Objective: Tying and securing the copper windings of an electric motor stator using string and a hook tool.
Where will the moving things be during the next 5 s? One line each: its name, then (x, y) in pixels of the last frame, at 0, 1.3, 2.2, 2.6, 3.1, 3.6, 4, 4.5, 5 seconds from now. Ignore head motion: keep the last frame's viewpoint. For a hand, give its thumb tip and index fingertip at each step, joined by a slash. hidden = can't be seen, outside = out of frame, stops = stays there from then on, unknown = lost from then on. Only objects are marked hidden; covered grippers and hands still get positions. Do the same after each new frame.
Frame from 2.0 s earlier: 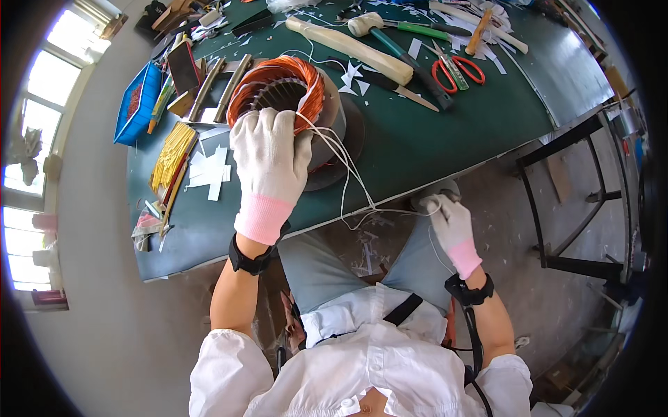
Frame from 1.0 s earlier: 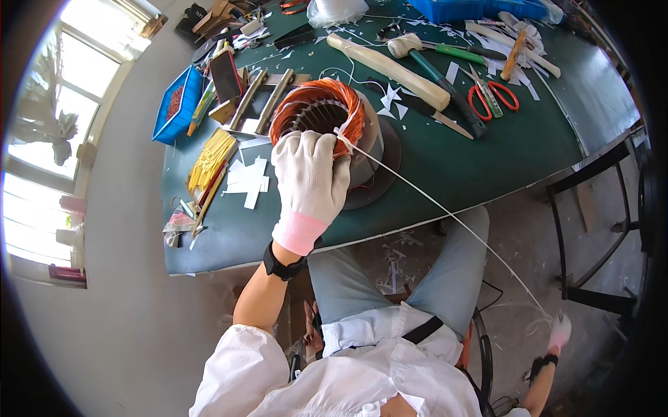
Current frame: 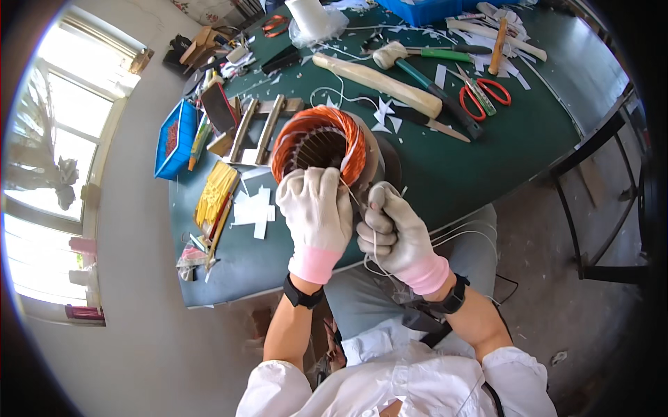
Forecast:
motor stator with copper windings: (324, 152) (326, 155) (323, 159) (322, 157) (324, 150) (309, 159) (320, 158) (321, 161) (314, 162)
white lacing string: (374, 235) (371, 222) (400, 239) (382, 228) (394, 249) (373, 217) (440, 196) (477, 208) (398, 222)
thin metal hook needle: (403, 193) hidden (439, 209) (381, 201) (362, 180) hidden hidden hidden hidden
left hand: (340, 190)/(337, 171) (338, 176)/(300, 126) (342, 179)/(332, 153) (339, 184)/(329, 161) (349, 184)/(335, 164) (346, 180)/(305, 132) (351, 186)/(339, 180) (337, 179)/(324, 178) (333, 181)/(322, 177)
right hand: (386, 191)/(383, 206) (400, 274)/(383, 282) (465, 209)/(441, 236) (399, 214)/(406, 248) (367, 182)/(364, 204) (322, 161)/(307, 118) (512, 272)/(505, 266) (600, 325)/(600, 324) (477, 193)/(468, 183)

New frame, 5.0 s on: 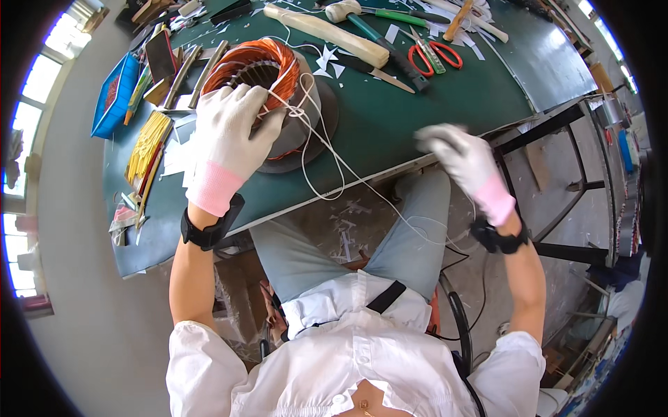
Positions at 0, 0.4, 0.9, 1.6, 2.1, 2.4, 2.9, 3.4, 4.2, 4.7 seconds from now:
white lacing string: (342, 167) (339, 173) (417, 151) (328, 182) (349, 141) (325, 146) (323, 132) (325, 156) (408, 165) (369, 153)
left hand: (276, 111)/(264, 106) (277, 111)/(265, 110) (275, 125)/(267, 102) (291, 122)/(280, 96) (288, 115)/(277, 106) (287, 116)/(275, 103) (282, 123)/(262, 94) (292, 125)/(280, 94) (306, 109)/(294, 96) (282, 119)/(277, 102)
right hand: (431, 143)/(422, 134) (408, 157)/(394, 163) (529, 215)/(539, 211) (288, 105)/(272, 102) (323, 43)/(317, 70) (353, 120)/(338, 92) (347, 136)/(340, 111) (323, 153)/(297, 161) (513, 283)/(516, 278) (409, 181)/(409, 199)

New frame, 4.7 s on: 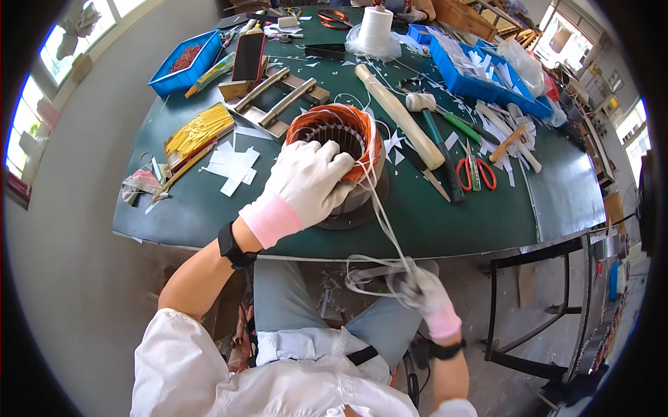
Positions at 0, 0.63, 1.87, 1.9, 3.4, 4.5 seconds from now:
motor stator with copper windings: (336, 144) (337, 138) (342, 143) (341, 142) (326, 144) (323, 140)
white lacing string: (390, 235) (381, 244) (428, 274) (428, 274) (376, 250) (368, 258)
left hand: (343, 183)/(345, 168) (352, 177)/(354, 147) (341, 184)/(345, 162) (341, 184)/(346, 161) (338, 175)/(334, 164) (335, 181)/(345, 169)
right hand: (414, 269)/(408, 284) (375, 206)/(372, 201) (361, 188)/(369, 150) (355, 186)/(363, 146) (500, 347)/(503, 342) (355, 201)/(349, 194)

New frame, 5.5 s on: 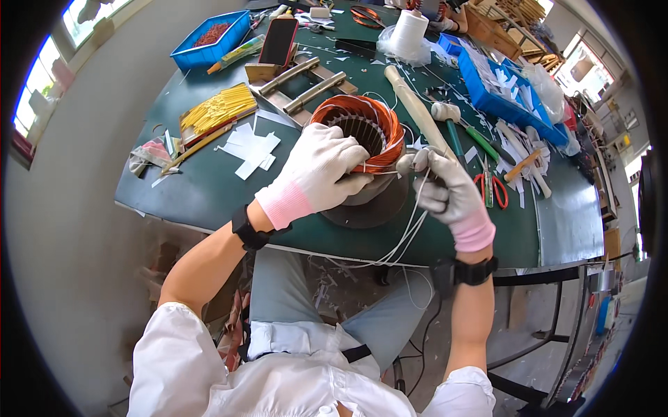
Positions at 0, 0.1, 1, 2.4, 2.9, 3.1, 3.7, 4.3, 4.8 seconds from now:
white lacing string: (407, 238) (410, 239) (387, 241) (411, 254) (399, 226) (397, 226) (407, 244) (409, 251) (406, 237)
left hand: (358, 181)/(361, 161) (364, 181)/(364, 164) (368, 169)/(364, 108) (364, 182)/(373, 177) (381, 177)/(385, 174) (377, 178)/(382, 174) (369, 179)/(377, 174) (375, 180)/(380, 174) (368, 181)/(376, 174)
right hand: (433, 153)/(420, 164) (460, 160)/(461, 152) (382, 269)/(361, 256) (436, 334)/(441, 331) (401, 288)/(407, 280) (393, 312)/(390, 314) outside outside (505, 285)/(486, 215)

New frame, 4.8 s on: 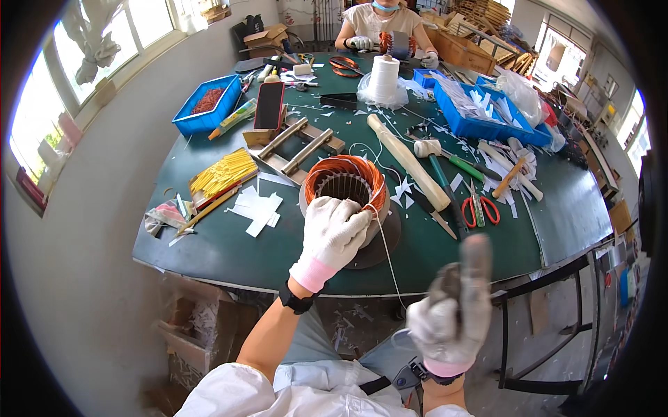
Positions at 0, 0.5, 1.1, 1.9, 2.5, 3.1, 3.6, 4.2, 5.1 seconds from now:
white lacing string: (390, 266) (394, 266) (385, 250) (390, 263) (390, 263) (389, 265) (391, 268) (371, 297) (387, 245)
left hand: (363, 225)/(368, 218) (365, 225)/(369, 220) (357, 226)/(364, 221) (359, 229)/(365, 224) (361, 229)/(368, 224) (361, 229)/(367, 224) (358, 229)/(365, 225) (352, 221)/(359, 220) (358, 221)/(356, 207)
right hand: (482, 290)/(457, 236) (428, 259)/(428, 242) (401, 294)/(398, 285) outside outside (381, 410)/(365, 403) (386, 380)/(373, 368) (397, 238)/(390, 247) (400, 245)/(402, 224)

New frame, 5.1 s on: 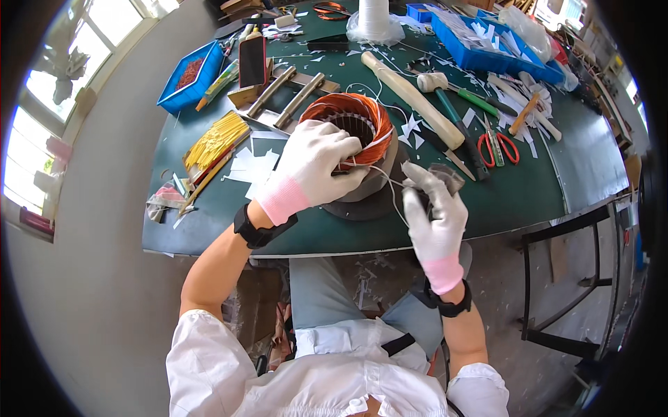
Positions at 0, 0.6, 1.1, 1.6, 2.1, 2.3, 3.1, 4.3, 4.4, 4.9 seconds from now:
white lacing string: (394, 193) (399, 215) (426, 213) (371, 215) (412, 227) (378, 246) (372, 250) (390, 143) (381, 151) (381, 226)
left hand: (357, 170)/(353, 154) (360, 163)/(336, 95) (357, 166)/(364, 139) (363, 167)/(363, 155) (360, 174)/(366, 169) (357, 175)/(363, 173) (361, 181)/(369, 174) (361, 173)/(361, 151) (361, 172)/(357, 152) (372, 165)/(361, 112)
right hand: (409, 192)/(408, 168) (392, 257)/(370, 252) (495, 312)/(495, 310) (411, 184)/(407, 194) (474, 250)/(477, 223) (416, 280)/(411, 261) (418, 188)/(410, 210) (378, 178)/(379, 143) (378, 185)/(399, 149) (393, 175)/(387, 149)

